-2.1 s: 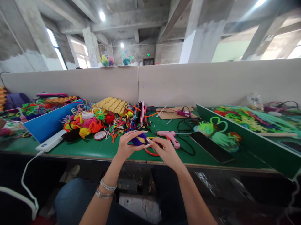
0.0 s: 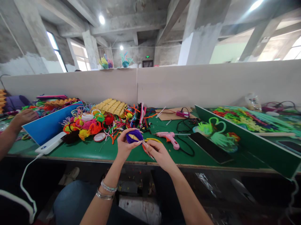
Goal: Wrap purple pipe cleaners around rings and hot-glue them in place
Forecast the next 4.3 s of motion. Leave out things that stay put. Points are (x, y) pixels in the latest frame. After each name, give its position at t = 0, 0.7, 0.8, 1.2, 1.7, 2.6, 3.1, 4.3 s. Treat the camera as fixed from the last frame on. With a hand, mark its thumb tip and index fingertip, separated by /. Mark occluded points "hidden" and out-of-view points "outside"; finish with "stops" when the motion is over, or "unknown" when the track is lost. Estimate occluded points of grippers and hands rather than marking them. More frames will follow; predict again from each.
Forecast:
purple pipe cleaner bud with yellow center: (134, 137) (139, 141) (138, 142) (141, 147) (141, 138) (142, 139) stops
left hand: (140, 141)/(135, 130) (144, 150)/(141, 135) (144, 151)/(142, 137) (144, 152)/(147, 142) (147, 146)/(146, 135) (147, 147)/(147, 136) (148, 151)/(148, 138) (145, 152)/(147, 139)
right hand: (144, 143)/(149, 154) (148, 143)/(154, 152) (147, 144)/(153, 152) (146, 146)/(151, 153) (162, 133)/(158, 142) (147, 145)/(151, 146) (148, 146)/(152, 146) (147, 144)/(152, 143)

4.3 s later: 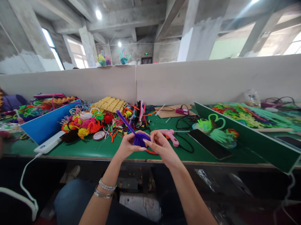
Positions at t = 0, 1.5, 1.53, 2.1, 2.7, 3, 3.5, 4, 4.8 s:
left hand: (145, 150)/(147, 136) (148, 150)/(147, 138) (148, 150)/(147, 137) (148, 148)/(147, 136) (148, 148)/(147, 136) (146, 147)/(145, 135) (142, 145)/(142, 133) stops
right hand: (146, 141)/(152, 140) (147, 139)/(153, 140) (148, 139)/(153, 139) (145, 144)/(148, 144) (167, 133)/(168, 138) (171, 131)/(173, 135) (166, 131)/(165, 138) (147, 141)/(143, 136) (147, 141)/(142, 135)

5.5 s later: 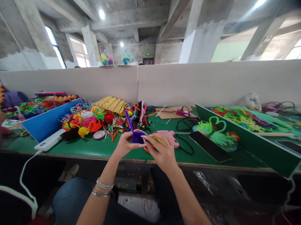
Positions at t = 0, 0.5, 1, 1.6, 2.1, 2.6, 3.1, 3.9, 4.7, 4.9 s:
purple pipe cleaner bud with yellow center: (139, 137) (137, 137) (139, 137) (138, 138) (140, 137) (139, 137) (141, 140) (142, 142) stops
left hand: (144, 145)/(144, 135) (144, 145)/(143, 135) (145, 147)/(144, 137) (144, 147)/(143, 136) (144, 148)/(145, 135) (145, 149)/(144, 135) (146, 151)/(146, 136) (148, 151)/(146, 138) stops
right hand: (148, 142)/(143, 137) (146, 141)/(142, 136) (147, 142)/(144, 137) (147, 142)/(143, 137) (158, 141)/(151, 137) (147, 143)/(149, 128) (145, 141)/(143, 127) (145, 141)/(141, 131) stops

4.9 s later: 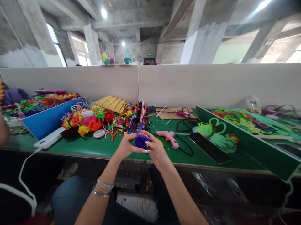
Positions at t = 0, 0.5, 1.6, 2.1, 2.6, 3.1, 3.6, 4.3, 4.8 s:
purple pipe cleaner bud with yellow center: (142, 142) (142, 141) (140, 140) (140, 141) (136, 143) (136, 143) (142, 139) (143, 138) (140, 138)
left hand: (148, 152)/(146, 140) (148, 150)/(146, 139) (146, 149)/(144, 138) (145, 149)/(144, 139) (126, 143)/(142, 137) (122, 140)/(141, 139) (148, 145)/(148, 138) (149, 145)/(147, 136) (146, 143)/(143, 131)
right hand: (145, 142)/(141, 131) (145, 140)/(141, 131) (144, 140)/(139, 129) (143, 140)/(139, 130) (163, 132)/(153, 125) (164, 134)/(166, 126) (163, 134)/(164, 126) (163, 144)/(159, 141) (148, 139)/(151, 136)

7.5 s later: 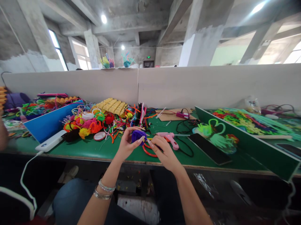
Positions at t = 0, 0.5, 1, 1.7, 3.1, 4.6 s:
purple pipe cleaner bud with yellow center: (138, 137) (140, 141) (146, 144) (145, 140) (141, 136) (139, 137)
left hand: (142, 139)/(138, 131) (147, 151)/(143, 133) (152, 152)/(150, 136) (149, 143)/(148, 134) (146, 140)/(142, 129) (146, 142)/(142, 130)
right hand: (150, 143)/(152, 150) (150, 146)/(151, 151) (153, 144)/(154, 148) (160, 137)/(159, 142) (161, 137)/(163, 133) (147, 145)/(145, 140)

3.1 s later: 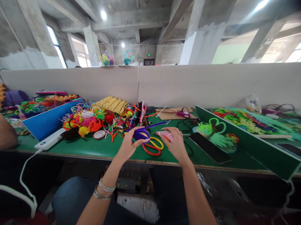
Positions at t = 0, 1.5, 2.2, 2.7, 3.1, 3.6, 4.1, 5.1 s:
right hand: (161, 136)/(164, 131) (148, 144)/(146, 138) (148, 144)/(148, 137) (148, 144)/(147, 138) (147, 146)/(146, 138) (159, 141)/(153, 136) (148, 143)/(142, 137) (154, 142)/(151, 133)

